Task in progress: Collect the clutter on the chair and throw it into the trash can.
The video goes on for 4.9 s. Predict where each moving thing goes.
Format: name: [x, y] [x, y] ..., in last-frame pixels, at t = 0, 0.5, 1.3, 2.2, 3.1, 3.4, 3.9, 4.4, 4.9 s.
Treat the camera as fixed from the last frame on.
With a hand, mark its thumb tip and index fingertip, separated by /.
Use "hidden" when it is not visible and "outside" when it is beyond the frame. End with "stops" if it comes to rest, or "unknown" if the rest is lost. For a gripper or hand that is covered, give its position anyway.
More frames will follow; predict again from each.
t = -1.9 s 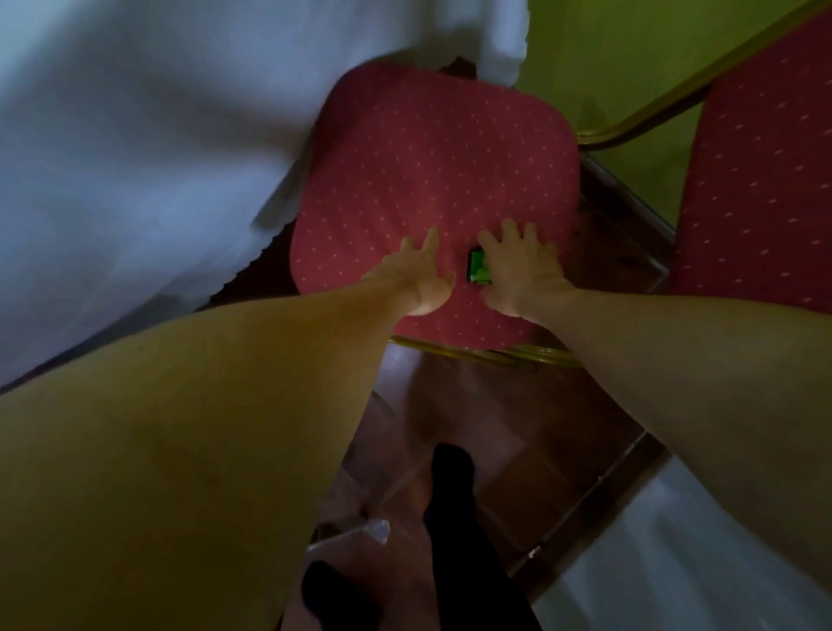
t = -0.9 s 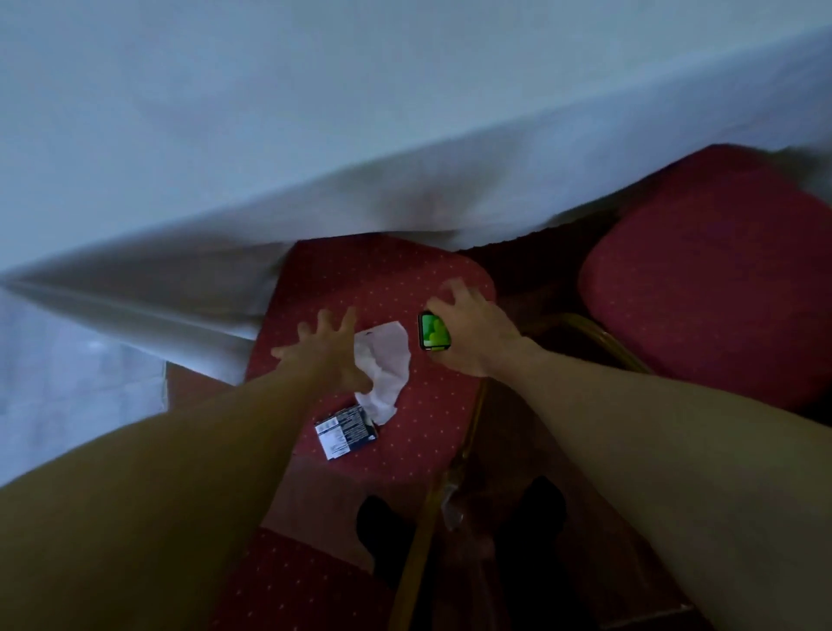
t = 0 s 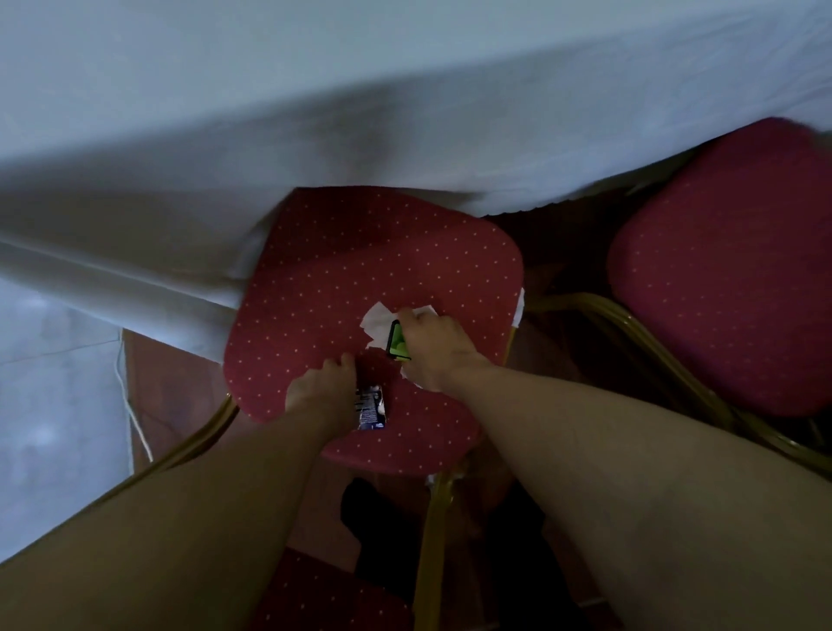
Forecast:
small green and black box: [398, 341] [436, 314] [69, 150] hidden hidden outside outside [49, 109] hidden
white tissue: [385, 327] [425, 290] [218, 290] hidden outside outside outside [141, 134] [162, 186]
dark blue and white packet: [368, 409] [415, 309] hidden hidden hidden hidden hidden hidden hidden
left hand: [353, 412]/[343, 368] [416, 319]/[435, 319] outside/[88, 144] unknown
right hand: [407, 362]/[406, 315] [428, 343]/[439, 315] outside/[70, 119] unknown

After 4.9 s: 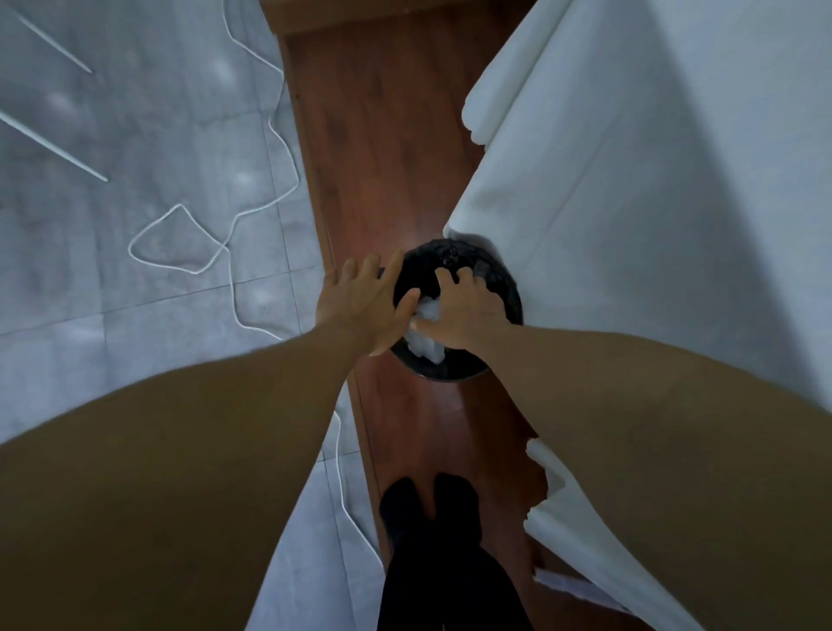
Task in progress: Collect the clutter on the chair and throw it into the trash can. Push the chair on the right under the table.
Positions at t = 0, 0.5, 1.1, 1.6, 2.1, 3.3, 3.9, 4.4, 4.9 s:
left hand: [415, 288]/[396, 247] outside unknown
right hand: [413, 319]/[442, 268] outside unknown

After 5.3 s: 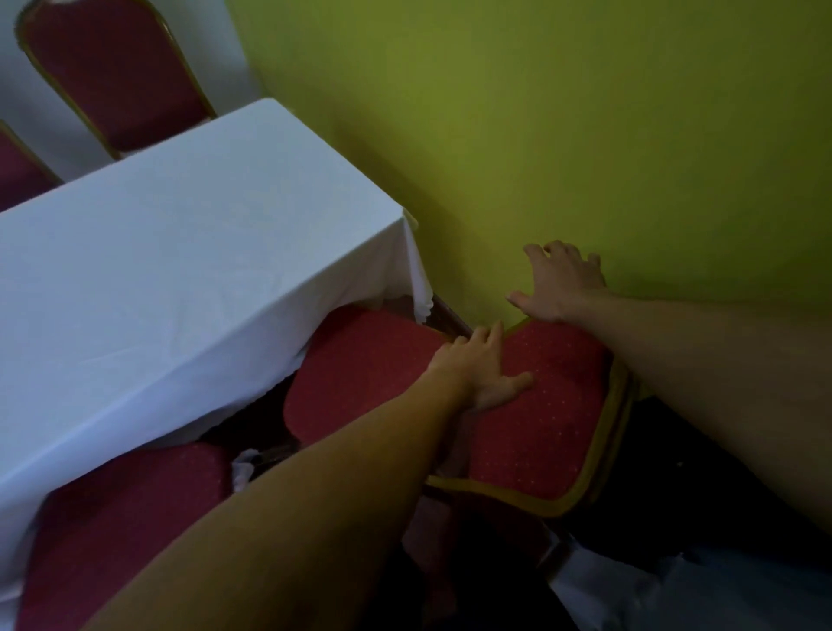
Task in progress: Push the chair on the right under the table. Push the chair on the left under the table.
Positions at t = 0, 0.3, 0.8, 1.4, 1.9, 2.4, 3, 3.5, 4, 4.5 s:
red banquet chair with gold frame: [377, 377] [377, 377] [381, 391] [376, 387] [364, 392] [365, 389] [375, 376] [366, 370] [365, 387] [365, 387]
left hand: [535, 374]/[500, 318] [595, 370]/[535, 326] [634, 419]/[573, 339] [597, 464]/[558, 370] [544, 490]/[514, 407] [425, 505]/[395, 510] [395, 511]/[388, 532] [355, 508]/[357, 525] [348, 456]/[332, 449] [229, 415]/[206, 394]
right hand: [505, 293]/[531, 249] [504, 301]/[522, 264] [530, 341]/[535, 317] [527, 369]/[539, 335] [498, 399]/[507, 363] [480, 396]/[507, 375] [487, 415]/[519, 392] [465, 424]/[498, 398] [433, 409]/[456, 379] [300, 362]/[319, 319]

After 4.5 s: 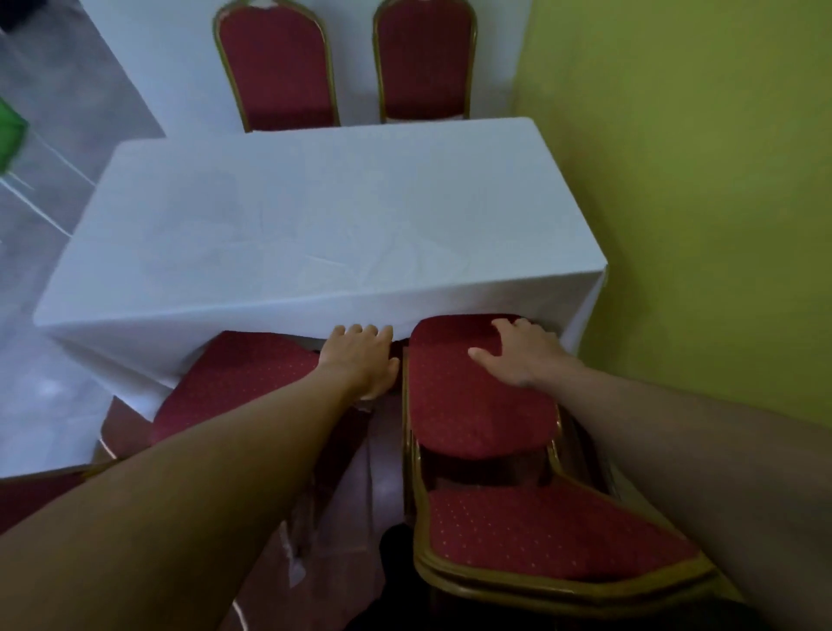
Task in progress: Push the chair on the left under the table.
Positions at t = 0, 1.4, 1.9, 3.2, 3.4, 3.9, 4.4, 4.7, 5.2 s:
red banquet chair with gold frame: [241, 384] [241, 384] [241, 384] [240, 415] [237, 416] [246, 413] [260, 403] stops
left hand: [398, 355]/[385, 329] [6, 388]/outside outside outside outside [16, 553]/[7, 544] [62, 547]/[57, 544] [60, 546]/[58, 541] [66, 559]/[47, 561]
right hand: [470, 346]/[497, 321] [152, 369]/[203, 326] [94, 360]/[154, 321] [62, 553]/[143, 556] [38, 560]/[154, 570] [131, 549]/[231, 545] [201, 523]/[279, 514] [202, 522]/[275, 516] [211, 527]/[287, 519]

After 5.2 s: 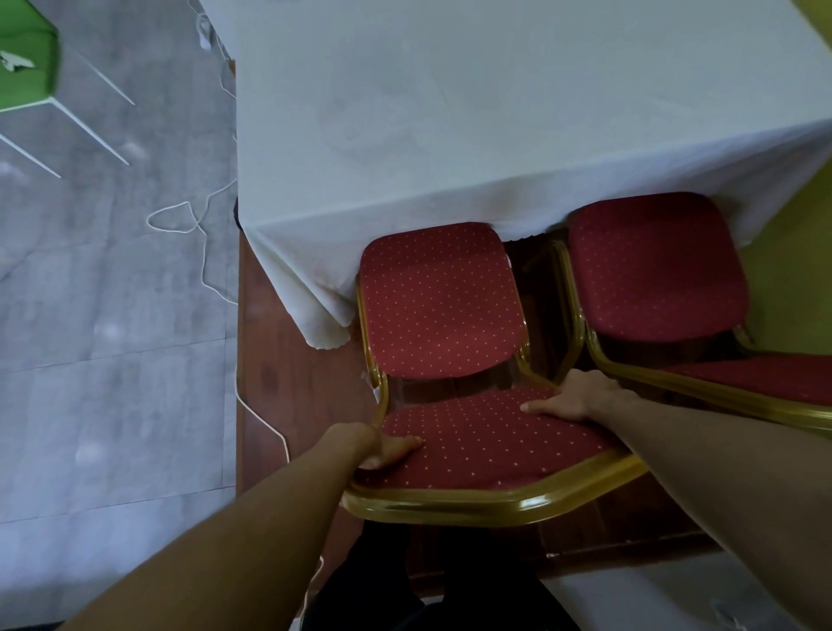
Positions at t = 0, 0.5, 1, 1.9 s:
left hand: [422, 433]/[376, 440] [440, 399]/[407, 389] [493, 330]/[462, 302] [664, 339]/[622, 305]
right hand: [517, 404]/[564, 396] [506, 378]/[543, 363] [540, 321]/[572, 302] [754, 433]/[736, 386]

